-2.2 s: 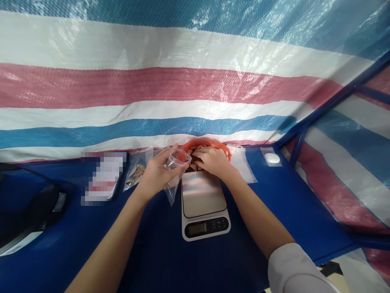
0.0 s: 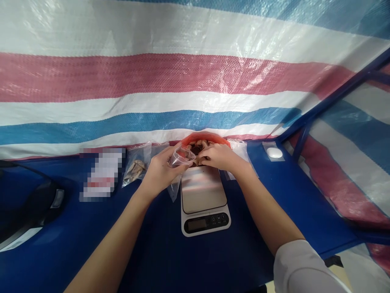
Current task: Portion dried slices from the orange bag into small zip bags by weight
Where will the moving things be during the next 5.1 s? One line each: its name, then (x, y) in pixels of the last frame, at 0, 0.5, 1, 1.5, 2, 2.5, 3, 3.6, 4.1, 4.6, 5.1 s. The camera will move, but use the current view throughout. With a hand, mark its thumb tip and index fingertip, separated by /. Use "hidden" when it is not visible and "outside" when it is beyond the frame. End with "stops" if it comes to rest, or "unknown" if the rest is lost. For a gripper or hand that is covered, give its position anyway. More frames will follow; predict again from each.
clear zip bag with dried slices: (179, 169) (180, 169) (179, 168) (182, 169) (184, 174) (185, 174) (205, 179) (206, 180) (203, 176) stops
second pinch of dried slices: hidden hidden (203, 157) (204, 149) (197, 160) (193, 163) hidden hidden hidden hidden hidden
left hand: (192, 164)/(188, 144) (195, 164)/(188, 146) (195, 164)/(188, 146) (198, 168)/(191, 146) (200, 171)/(195, 148) (202, 169)/(195, 143) (200, 186)/(194, 160) (191, 190)/(190, 173) (176, 199)/(175, 180) stops
right hand: (201, 160)/(199, 163) (202, 160)/(198, 161) (202, 157)/(198, 160) (203, 152)/(199, 151) (193, 161)/(192, 170) (191, 168)/(188, 168) (223, 175)/(220, 170) (235, 180)/(228, 171) (234, 185)/(229, 176) stops

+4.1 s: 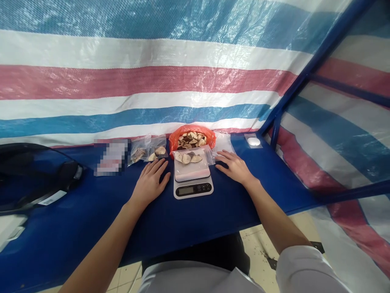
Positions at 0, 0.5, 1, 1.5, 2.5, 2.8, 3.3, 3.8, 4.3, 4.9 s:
left hand: (169, 174)/(169, 162) (170, 175)/(170, 163) (170, 175)/(170, 163) (169, 174)/(169, 164) (183, 165)/(184, 156) (186, 164)/(186, 154) (194, 143)/(195, 142) (186, 138)/(186, 142) (185, 136)/(183, 143) (183, 142)/(183, 147)
right hand: (217, 165)/(214, 160) (217, 168)/(212, 160) (216, 168)/(212, 160) (217, 167)/(213, 159) (209, 157)/(209, 152) (208, 157)/(208, 151) (201, 147)/(198, 144) (204, 136)/(203, 133) (199, 139)/(198, 141) (202, 141)/(202, 144)

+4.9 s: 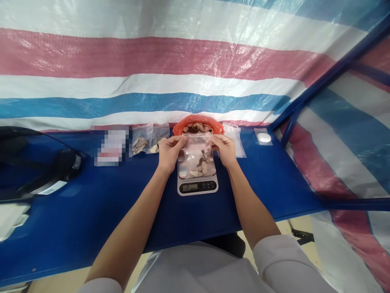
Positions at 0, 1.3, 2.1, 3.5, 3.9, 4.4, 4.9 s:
clear zip bag with dried slices: (197, 158) (198, 160) (198, 161) (198, 166) stops
left hand: (189, 137)/(188, 141) (188, 142)/(188, 145) (190, 143)/(189, 145) (195, 147)/(193, 146) stops
right hand: (210, 136)/(209, 139) (207, 139)/(206, 145) (207, 140)/(206, 145) (200, 146)/(200, 149) stops

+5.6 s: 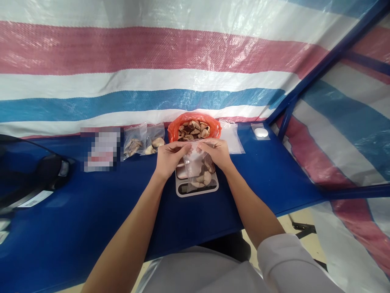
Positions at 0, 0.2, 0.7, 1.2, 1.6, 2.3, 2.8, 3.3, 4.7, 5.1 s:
clear zip bag with dried slices: (198, 166) (198, 165) (196, 165) (196, 166) (197, 163) (197, 166) (197, 166) (191, 157) (133, 137) (134, 138)
left hand: (192, 146)/(191, 145) (190, 144)/(189, 145) (191, 145)/(189, 144) (192, 147)/(190, 146) (188, 143)/(188, 148) (191, 145)/(191, 146) (192, 144)/(191, 145) (177, 140)/(178, 144) (132, 145)/(135, 136) (137, 146)/(141, 138)
right hand: (197, 143)/(198, 150) (199, 142)/(199, 147) (199, 143)/(198, 148) (199, 144)/(198, 148) (203, 139)/(202, 144) (198, 143)/(197, 145) (200, 142)/(199, 147) (195, 146)/(195, 144) (140, 134)/(137, 128) (151, 155)/(148, 143)

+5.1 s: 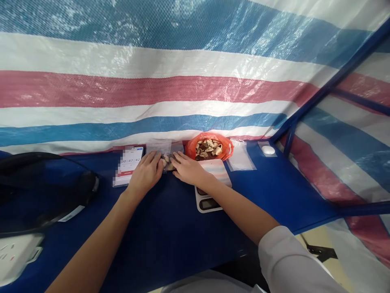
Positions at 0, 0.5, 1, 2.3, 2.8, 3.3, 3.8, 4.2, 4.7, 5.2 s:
empty clear zip bag: (241, 156) (241, 156) (241, 156) (241, 156) (241, 156) (242, 156) (245, 157) (251, 161) (239, 168) (227, 160)
left hand: (163, 161)/(165, 154) (164, 158)/(164, 151) (186, 173)/(186, 165) (190, 181)/(189, 169) (192, 180)/(189, 169) (192, 180)/(189, 169) (190, 178)/(188, 169) (199, 168)/(197, 164) (218, 152)/(219, 152) (218, 155)/(219, 150)
right hand: (173, 170)/(170, 159) (173, 169)/(170, 157) (209, 173)/(203, 166) (237, 162)/(233, 154) (233, 163)/(231, 159) (237, 160)/(234, 158) (243, 158)/(240, 157) (251, 157)/(246, 155) (237, 154)/(229, 155) (233, 150)/(228, 155)

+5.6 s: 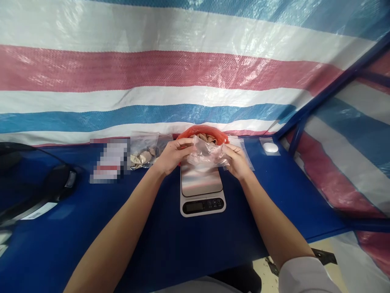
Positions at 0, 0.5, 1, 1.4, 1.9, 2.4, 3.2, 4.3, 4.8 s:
empty clear zip bag: (206, 155) (198, 165) (198, 158) (196, 168) (191, 172) (193, 166) (195, 162) (198, 158) (199, 159)
left hand: (199, 148)/(200, 144) (192, 149)/(192, 146) (188, 149)/(186, 149) (190, 151)/(189, 151) (192, 150)/(190, 148) (197, 145)/(192, 158) (192, 147)/(187, 151) (203, 157)/(196, 137) (204, 159)/(198, 141)
right hand: (221, 146)/(217, 150) (205, 142)/(199, 144) (203, 139)/(202, 140) (201, 137)/(198, 144) (198, 152)/(198, 156) (198, 147)/(198, 153) (202, 146)/(205, 151) (204, 144)/(205, 149) (202, 144)/(197, 146)

